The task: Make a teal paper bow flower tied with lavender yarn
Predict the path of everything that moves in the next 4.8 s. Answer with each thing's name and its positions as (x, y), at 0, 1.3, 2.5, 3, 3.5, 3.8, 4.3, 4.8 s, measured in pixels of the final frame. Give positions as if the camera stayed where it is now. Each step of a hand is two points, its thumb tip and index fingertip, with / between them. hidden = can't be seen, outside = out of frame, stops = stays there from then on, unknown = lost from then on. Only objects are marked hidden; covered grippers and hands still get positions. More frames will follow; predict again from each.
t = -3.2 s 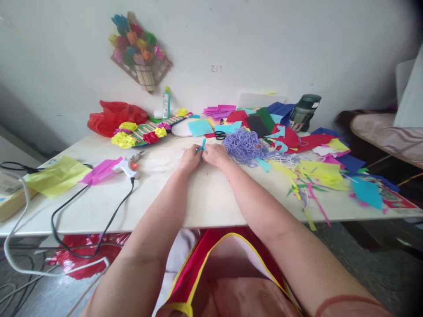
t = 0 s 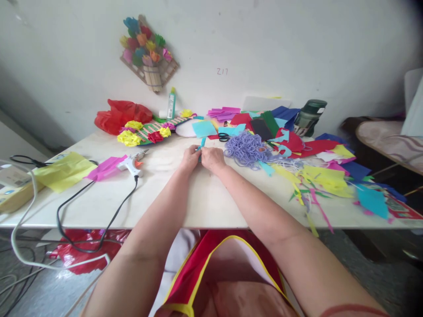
teal folded paper bow: (201, 147) (205, 149) (205, 153) (207, 152) (207, 151) (207, 151) (208, 154) (203, 150)
left hand: (204, 151)/(204, 149) (209, 149)/(210, 147) (211, 151)/(209, 153) (212, 152)/(210, 154) (206, 144)/(209, 150) (205, 149)/(204, 146) (207, 152)/(206, 149) (203, 147)/(199, 146)
right hand: (204, 153)/(203, 153) (204, 141)/(208, 150) (206, 144)/(208, 149) (207, 143)/(212, 151) (210, 143)/(214, 151) (209, 146)/(212, 151) stops

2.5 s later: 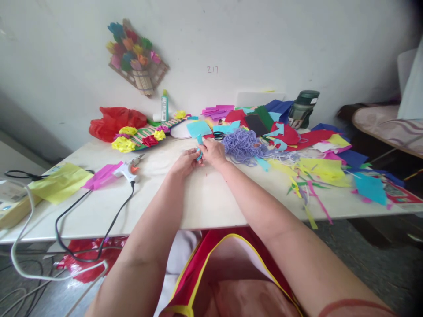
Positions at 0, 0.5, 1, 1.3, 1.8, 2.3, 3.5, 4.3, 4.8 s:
left hand: (205, 151)/(203, 153) (206, 152)/(204, 154) (199, 145)/(203, 151) (198, 150)/(198, 146) (201, 152)/(200, 150) (196, 148)/(193, 147) (193, 150)/(194, 146) stops

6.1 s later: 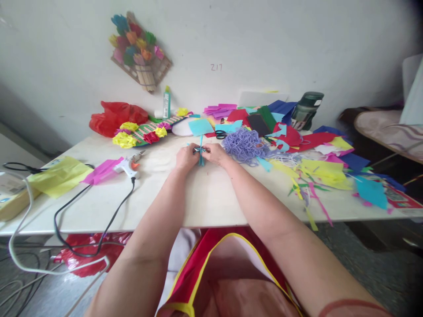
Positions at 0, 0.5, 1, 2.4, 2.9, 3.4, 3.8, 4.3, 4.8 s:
right hand: (203, 153)/(200, 153) (205, 152)/(203, 150) (206, 151)/(206, 154) (206, 146)/(204, 143) (202, 149)/(204, 150) (204, 148)/(202, 148) (203, 147)/(203, 147) (204, 148)/(204, 149) (211, 144)/(204, 139)

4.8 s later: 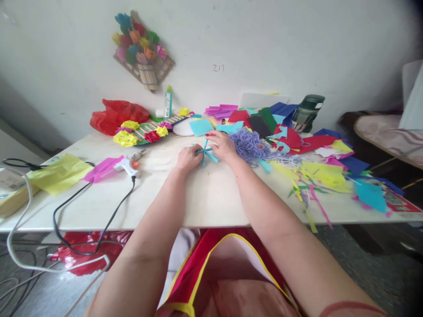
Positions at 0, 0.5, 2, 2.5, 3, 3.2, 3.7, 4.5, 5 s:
left hand: (200, 154)/(203, 151) (200, 154)/(203, 151) (203, 150)/(201, 149) (204, 154)/(204, 149) (206, 152)/(205, 152) (206, 151)/(204, 152) (204, 149)/(202, 151) (203, 149)/(202, 149) (200, 144)/(200, 147)
right hand: (212, 144)/(205, 139) (207, 150)/(205, 150) (206, 145)/(206, 147) (211, 146)/(209, 145) (210, 148)/(207, 145) (209, 148)/(206, 146) (209, 147)/(206, 144) (205, 144)/(206, 145) (203, 146)/(205, 147)

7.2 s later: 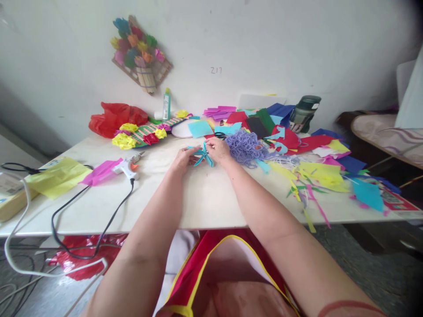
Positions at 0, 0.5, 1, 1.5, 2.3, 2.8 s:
left hand: (201, 147)/(202, 149) (203, 152)/(201, 153) (202, 152)/(201, 154) (200, 152)/(200, 155) (197, 151)/(198, 154) (198, 149)/(193, 140)
right hand: (207, 146)/(203, 149) (203, 149)/(199, 151) (202, 149)/(199, 152) (202, 151)/(199, 152) (199, 151)/(200, 153) (199, 147)/(201, 149)

